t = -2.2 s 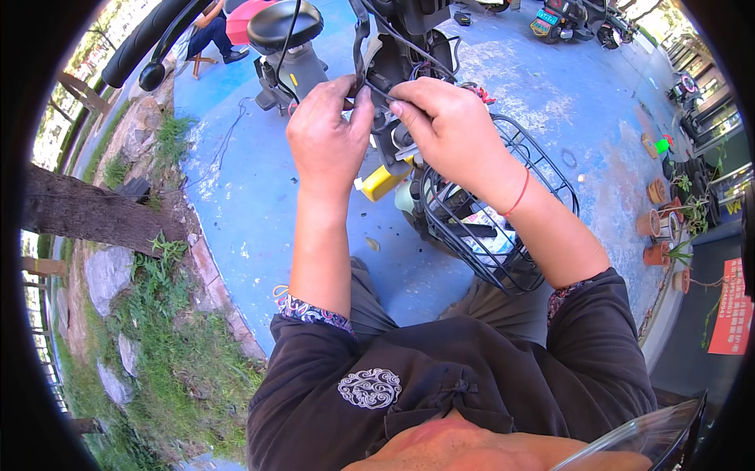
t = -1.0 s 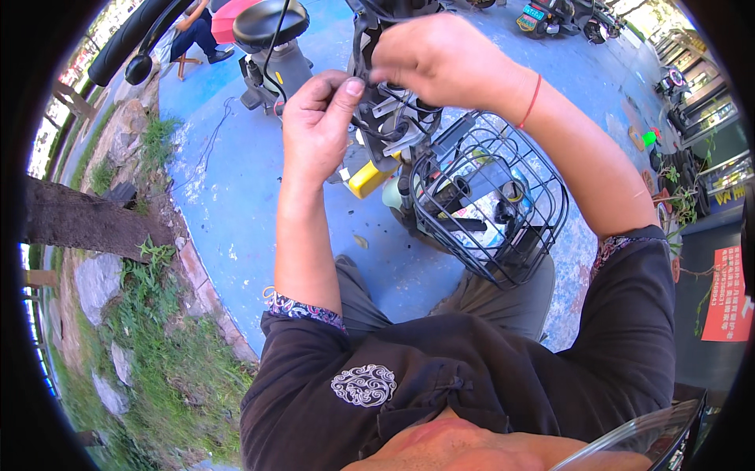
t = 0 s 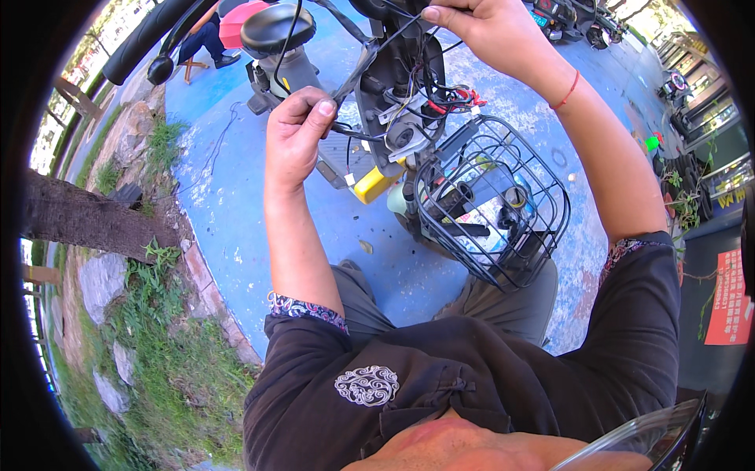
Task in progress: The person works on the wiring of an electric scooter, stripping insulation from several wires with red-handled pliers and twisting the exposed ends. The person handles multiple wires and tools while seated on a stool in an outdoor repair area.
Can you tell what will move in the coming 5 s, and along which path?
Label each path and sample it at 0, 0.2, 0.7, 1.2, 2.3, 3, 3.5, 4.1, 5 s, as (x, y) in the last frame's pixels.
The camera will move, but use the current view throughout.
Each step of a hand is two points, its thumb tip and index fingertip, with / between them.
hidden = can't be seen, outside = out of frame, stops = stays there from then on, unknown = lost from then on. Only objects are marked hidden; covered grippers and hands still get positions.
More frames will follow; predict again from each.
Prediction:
black cable bundle with colored wires: (344, 89) (358, 81) (361, 63) (355, 60) (358, 72) (375, 70) (373, 62) (382, 69) (368, 67)
left hand: (330, 104)/(334, 113) (353, 103)/(351, 105) (359, 77)/(351, 59) (354, 75)/(350, 68) (347, 77)/(355, 70) (372, 84)/(368, 79) (375, 92)/(370, 87) (382, 96)/(376, 86) (358, 63)/(362, 60)
right hand: (432, 12)/(443, 18) (443, 51)/(447, 48) (376, 83)/(374, 55) (361, 60)/(364, 52) (354, 53)/(358, 57) (384, 72)/(385, 68) (388, 67)/(379, 40) (397, 60)/(384, 53) (389, 73)/(375, 61)

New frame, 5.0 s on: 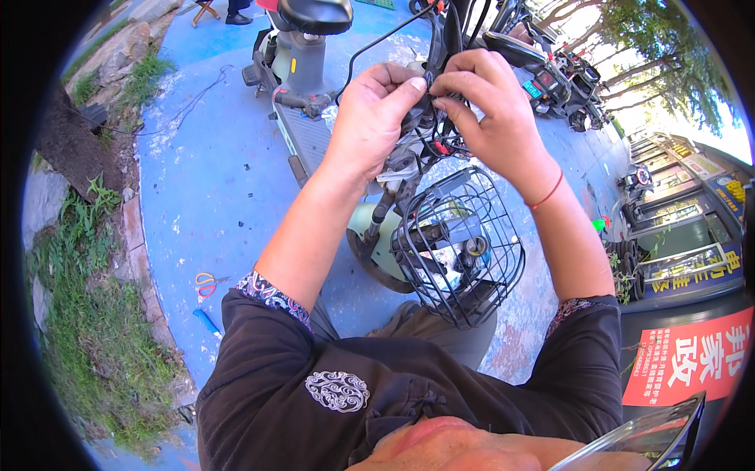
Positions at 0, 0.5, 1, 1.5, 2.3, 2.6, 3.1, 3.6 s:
black cable bundle with colored wires: (429, 89) (397, 75) (422, 82) (390, 71) (414, 77) (408, 82) (415, 74) (395, 69)
left hand: (420, 80)/(421, 79) (387, 63)/(394, 65) (410, 75)/(414, 75) (377, 56)/(383, 55) (410, 79)/(399, 88) (396, 72)/(403, 85) (417, 84)/(420, 86) (389, 70)/(392, 83)
right hand: (446, 104)/(445, 89) (461, 119)/(463, 107) (440, 104)/(438, 92) (447, 105)/(452, 97) (419, 88)/(419, 102) (422, 90)/(432, 88) (417, 83)/(418, 100) (447, 67)/(459, 66)

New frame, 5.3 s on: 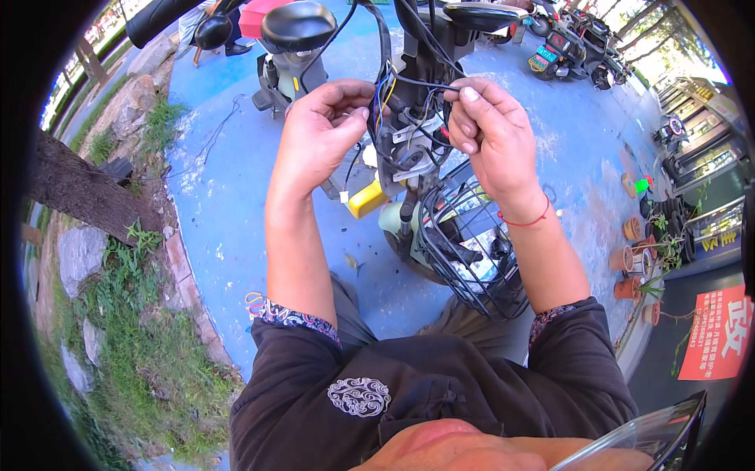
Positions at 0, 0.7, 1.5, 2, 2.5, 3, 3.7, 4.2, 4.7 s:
black cable bundle with colored wires: (382, 94) (358, 98) (360, 85) (412, 89) (417, 102) (423, 104) (411, 95) stops
left hand: (362, 110)/(372, 92) (350, 122)/(349, 111) (361, 106)/(361, 115) (422, 112)/(417, 89) (446, 128)/(438, 97) (443, 117)/(437, 92) (441, 98)/(434, 89) (437, 102)/(437, 93) (436, 104)/(438, 91)
right hand: (467, 94)/(448, 95) (475, 144)/(474, 135) (444, 136)/(436, 135) (525, 58)/(491, 62) (504, 53)/(476, 62) (497, 96)/(496, 89) (446, 86)/(451, 72) (448, 87)/(447, 87) (446, 85)/(446, 82)

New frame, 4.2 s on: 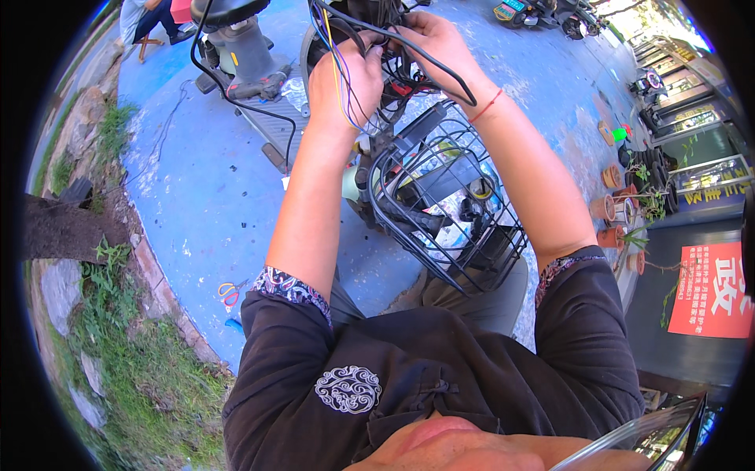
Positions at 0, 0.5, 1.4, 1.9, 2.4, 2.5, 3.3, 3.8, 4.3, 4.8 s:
black cable bundle with colored wires: (347, 45) (350, 44) (348, 44) (361, 43) (335, 57) (333, 58) (333, 66) (332, 60) (312, 62) (337, 61)
left hand: (378, 50)/(378, 40) (376, 52)/(379, 38) (372, 52)/(376, 38) (378, 56)/(382, 40) (372, 49)/(373, 30) (367, 52)/(367, 25) (365, 69)/(361, 29) (384, 49)/(363, 39) (351, 34)/(358, 33) (381, 48)/(365, 38)
right hand: (392, 32)/(391, 33) (388, 31)/(388, 27) (383, 29)/(385, 23) (395, 22)/(399, 25) (380, 51)/(397, 22) (390, 59)/(413, 28) (390, 63)/(379, 59) (398, 57)/(396, 37) (388, 26)/(388, 14) (394, 21)/(403, 11)

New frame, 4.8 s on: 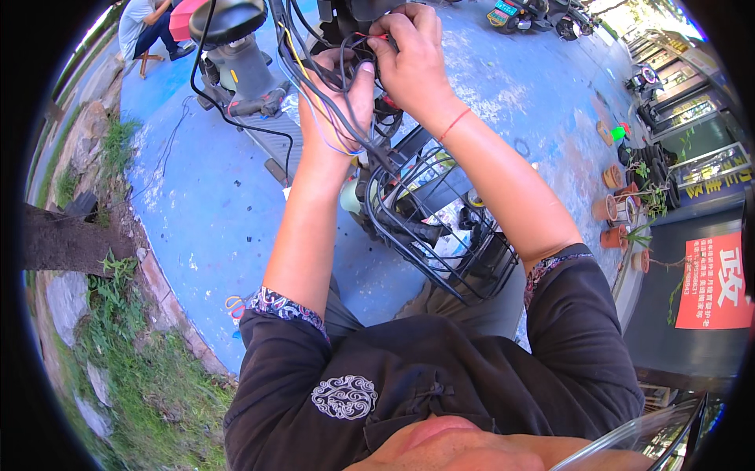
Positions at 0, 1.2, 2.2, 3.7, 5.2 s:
black cable bundle with colored wires: (328, 80) (290, 96) (252, 112) (241, 167) (234, 235)
left hand: (369, 65)/(353, 55) (303, 98)/(302, 79) (224, 145)/(249, 115) (269, 118)/(267, 101) (248, 270)/(256, 246)
right hand: (381, 37)/(388, 27) (492, 112)/(491, 94) (315, 122)/(281, 90) (340, 136)/(328, 151) (394, 321)/(385, 307)

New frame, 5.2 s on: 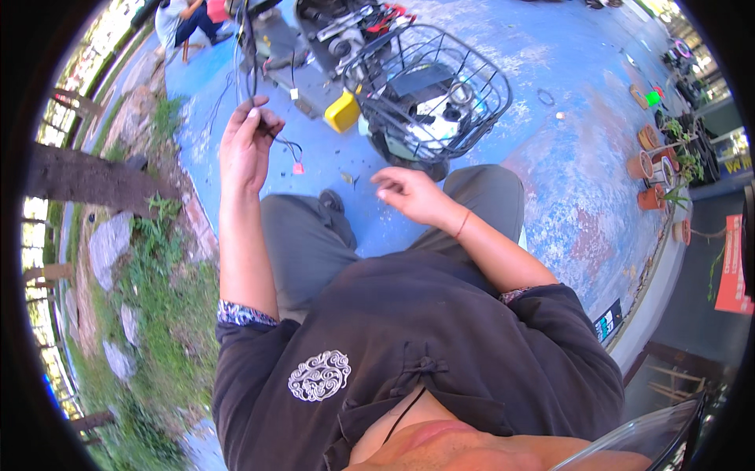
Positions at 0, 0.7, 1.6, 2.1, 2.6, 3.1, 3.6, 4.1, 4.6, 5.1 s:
black cable bundle with colored wires: (250, 88) (293, 114) (287, 66) (298, 100) hidden hidden hidden (292, 39) stops
scissors with red and yellow handles: (262, 230) (262, 230) (262, 230) (262, 230) (262, 230) (266, 233) (269, 236) (279, 245) (288, 157) (384, 188)
left hand: (255, 111)/(264, 100) (321, 147)/(324, 130) (301, 101)/(313, 91) (275, 98)/(281, 95) unknown
right hand: (382, 195)/(376, 183) (385, 236)/(379, 224) (383, 190)/(379, 184) (459, 208)/(453, 203) (447, 190)/(442, 188) (458, 195)/(451, 189) (436, 201)/(433, 199) (417, 213)/(415, 211) (306, 203)/(298, 168) (373, 217)/(391, 194)

